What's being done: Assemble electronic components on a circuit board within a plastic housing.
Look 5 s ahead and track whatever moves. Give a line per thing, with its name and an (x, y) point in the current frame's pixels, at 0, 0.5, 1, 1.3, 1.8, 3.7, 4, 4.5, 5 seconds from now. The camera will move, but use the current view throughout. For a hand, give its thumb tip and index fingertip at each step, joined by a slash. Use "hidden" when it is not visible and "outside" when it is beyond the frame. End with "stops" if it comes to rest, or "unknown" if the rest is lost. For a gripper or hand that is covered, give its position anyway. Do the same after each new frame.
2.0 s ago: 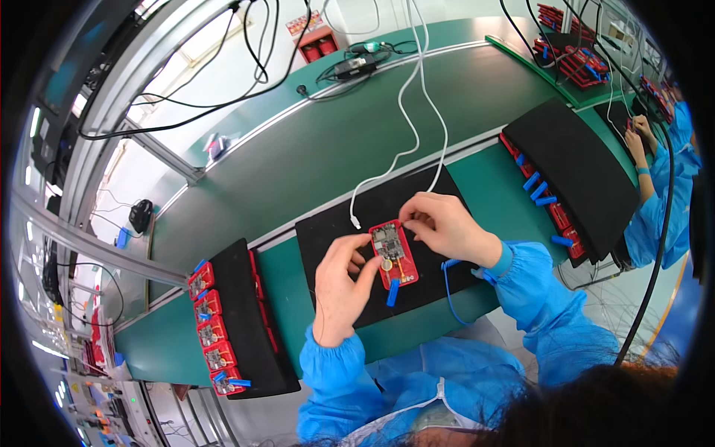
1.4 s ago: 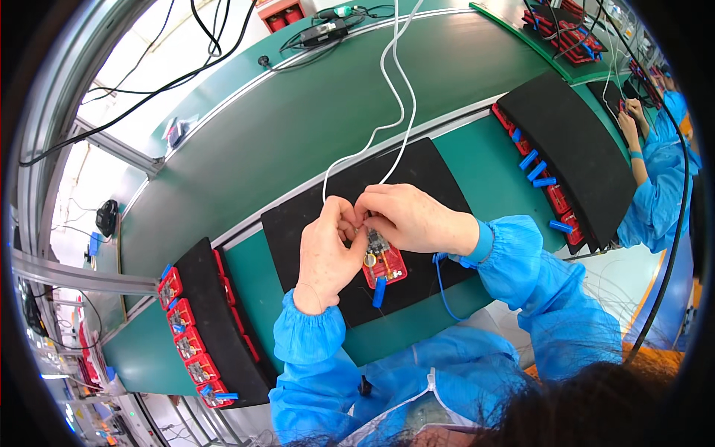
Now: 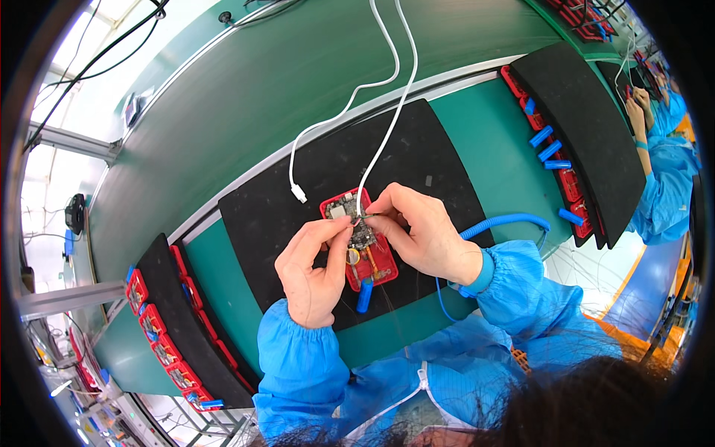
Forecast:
white cable with small test connector: (401, 103) (384, 108) (388, 113) (386, 114) (385, 115) (379, 118) (390, 115) stops

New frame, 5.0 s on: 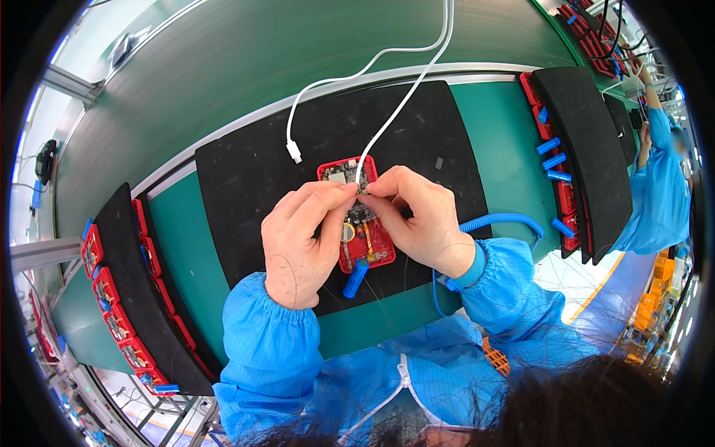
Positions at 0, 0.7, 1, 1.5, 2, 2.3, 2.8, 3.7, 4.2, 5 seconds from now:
white cable with small test connector: (417, 83) (422, 86) (429, 88) (413, 87) (418, 84) (429, 77) (436, 68) (472, 81) (473, 86) (476, 74)
white USB cable: (373, 60) (373, 60) (373, 60) (373, 60) (373, 60) (375, 63) (383, 53) (423, 81) (423, 84) (419, 76)
right hand: (367, 199)/(375, 194) (377, 210)/(368, 195) (373, 205)/(366, 201) (371, 204)/(367, 195) (377, 207)/(348, 191) (378, 209)/(353, 197) (376, 211)/(352, 199) (375, 209)/(354, 199) (378, 208)/(357, 198) (375, 198)/(356, 189)

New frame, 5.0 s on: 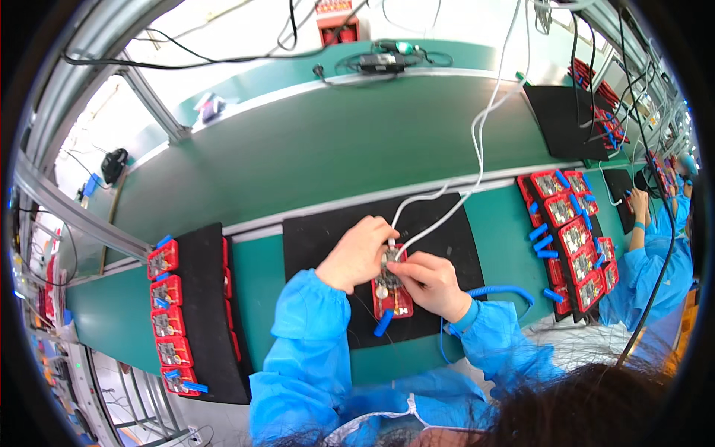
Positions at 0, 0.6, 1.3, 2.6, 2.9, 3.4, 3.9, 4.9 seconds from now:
red plastic housing with circuit board: (390, 282) (390, 282) (369, 280) (373, 287) (379, 302) (375, 288) stops
white cable with small test connector: (471, 191) (466, 196) (444, 171) (436, 186) (443, 196) (428, 182) (428, 194) (418, 202)
white USB cable: (441, 191) (439, 196) (414, 163) (406, 183) stops
left hand: (382, 249)/(395, 237) (381, 247)/(392, 236) (348, 244)/(355, 233) (350, 252)/(357, 232) (360, 269)/(364, 249) (355, 263)/(354, 258) (357, 277)/(355, 270) (357, 280)/(357, 273)
right hand: (403, 276)/(391, 268) (395, 272)/(389, 267) (395, 244)/(393, 237) (376, 262)/(376, 255) (372, 272)/(368, 266) (371, 257)/(373, 250) (378, 274)/(383, 270) (377, 275)/(382, 273)

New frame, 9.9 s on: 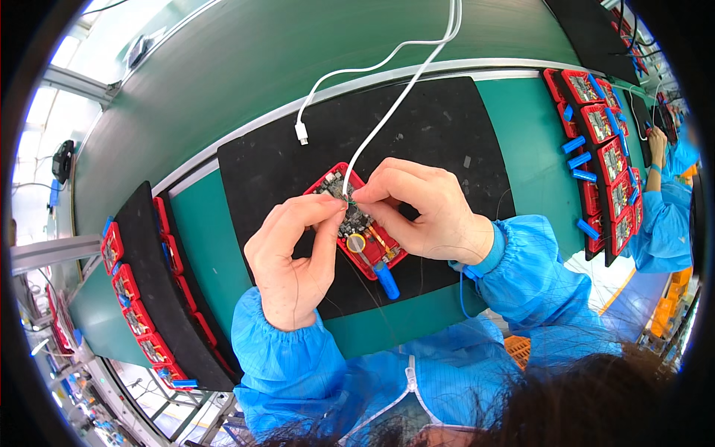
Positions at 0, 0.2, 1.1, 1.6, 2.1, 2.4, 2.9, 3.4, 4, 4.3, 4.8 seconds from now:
white cable with small test connector: (407, 91) (410, 93) (411, 95) (411, 96) (410, 97) (413, 96) (414, 95) (424, 93) (439, 94) (436, 90) (435, 81)
left hand: (334, 214)/(333, 206) (335, 215)/(335, 206) (336, 214)/(333, 203) (336, 213)/(333, 204) (336, 214)/(333, 205) (337, 214)/(334, 205) (336, 216)/(334, 208) (331, 211)/(321, 198) (332, 209)/(325, 197) (332, 209)/(326, 192) (290, 153)/(284, 131)
right hand: (371, 205)/(363, 199) (368, 207)/(367, 199) (367, 210)/(374, 206) (367, 211)/(376, 206) (368, 212)/(377, 207) (364, 208)/(364, 206) (360, 209)/(343, 203) (368, 213)/(335, 211) (374, 226)/(340, 204) (371, 224)/(343, 205) (358, 217)/(344, 212)

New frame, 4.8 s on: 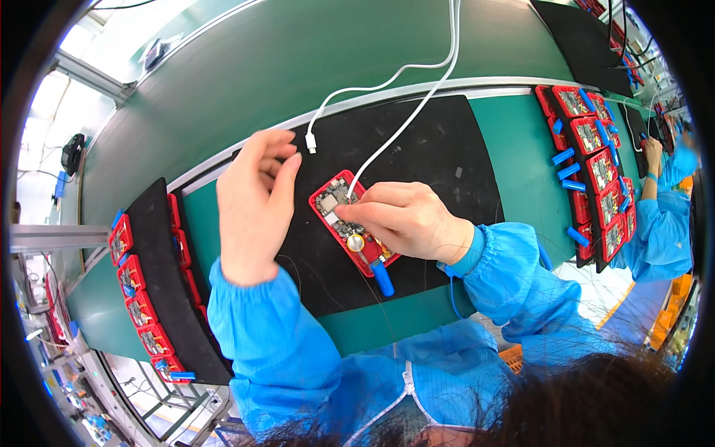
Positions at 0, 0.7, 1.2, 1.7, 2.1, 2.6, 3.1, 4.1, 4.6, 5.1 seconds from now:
white cable with small test connector: (428, 96) (430, 90) (434, 89) (431, 79) (439, 96) (441, 82) (443, 73) (440, 75) (442, 70) (445, 72)
white USB cable: (394, 77) (378, 75) (375, 68) (387, 73) (394, 89) (392, 79) stops
left hand: (298, 157)/(294, 137) (313, 148)/(310, 144) (323, 162)/(322, 161) (322, 177)/(325, 157) (330, 185)/(334, 165) (326, 171)/(329, 151) stops
right hand: (357, 217)/(344, 211) (364, 217)/(344, 210) (364, 215)/(345, 211) (361, 207)/(343, 201) (365, 215)/(348, 211) (356, 200)/(344, 195) (355, 199)/(345, 194) (353, 195)/(343, 189) stops

